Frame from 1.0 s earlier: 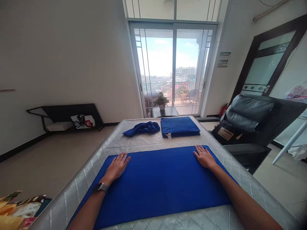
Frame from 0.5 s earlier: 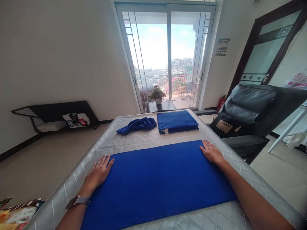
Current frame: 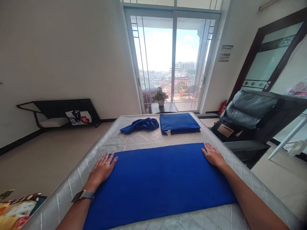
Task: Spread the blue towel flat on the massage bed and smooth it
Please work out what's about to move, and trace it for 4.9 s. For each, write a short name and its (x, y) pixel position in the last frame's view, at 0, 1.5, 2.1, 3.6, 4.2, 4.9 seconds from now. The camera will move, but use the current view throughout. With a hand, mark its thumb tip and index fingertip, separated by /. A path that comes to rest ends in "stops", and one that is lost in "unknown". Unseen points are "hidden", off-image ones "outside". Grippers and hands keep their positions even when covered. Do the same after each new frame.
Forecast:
left hand: (116, 159)/(112, 153) (150, 156)/(149, 149) (119, 159)/(116, 152) (162, 152)/(163, 149) (151, 156)/(149, 149) (114, 159)/(111, 153)
right hand: (203, 149)/(205, 143) (178, 153)/(179, 145) (202, 149)/(204, 144) (161, 156)/(160, 149) (172, 154)/(174, 146) (200, 149)/(202, 143)

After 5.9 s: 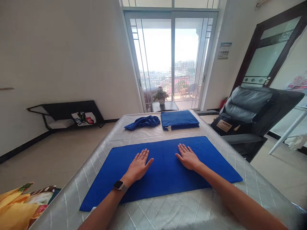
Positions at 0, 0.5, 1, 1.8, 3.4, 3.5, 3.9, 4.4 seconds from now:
left hand: (152, 160)/(149, 151) (116, 168)/(110, 160) (164, 173)/(163, 160) (116, 194)/(114, 177) unknown
right hand: (176, 154)/(178, 146) (211, 151)/(213, 144) (165, 171)/(164, 159) (205, 173)/(205, 160) (222, 173)/(220, 160) (217, 171)/(215, 160) (164, 171)/(164, 160) (163, 171)/(163, 159)

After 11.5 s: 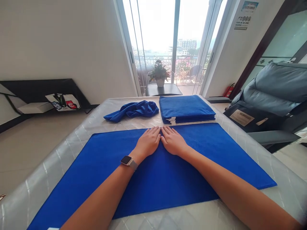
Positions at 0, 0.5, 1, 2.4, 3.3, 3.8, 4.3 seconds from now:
left hand: (159, 135)/(161, 128) (105, 140)/(109, 131) (99, 142)/(103, 131) (168, 145)/(165, 136) (92, 163)/(94, 147) unknown
right hand: (162, 136)/(161, 128) (207, 130)/(206, 123) unknown

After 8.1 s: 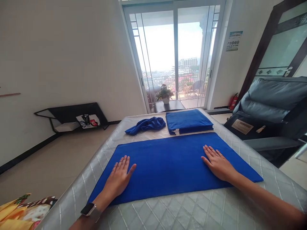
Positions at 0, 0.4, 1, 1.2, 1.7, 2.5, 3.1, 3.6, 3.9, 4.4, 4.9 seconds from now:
left hand: (134, 168)/(129, 158) (111, 173)/(108, 163) (173, 144)/(168, 139) (169, 145)/(164, 139) (132, 149)/(129, 144) (124, 150)/(120, 145) (135, 146)/(133, 142) (171, 146)/(169, 140) (160, 145)/(157, 140) (131, 150)/(127, 144) (124, 150)/(119, 146)
right hand: (202, 158)/(203, 148) (230, 156)/(230, 147) (169, 146)/(169, 138) (172, 144)/(173, 138) (208, 139)/(208, 134) (210, 139)/(210, 133) (203, 138)/(202, 133) (169, 147)/(168, 140) (182, 143)/(182, 136) (207, 139)/(208, 134) (211, 139)/(212, 133)

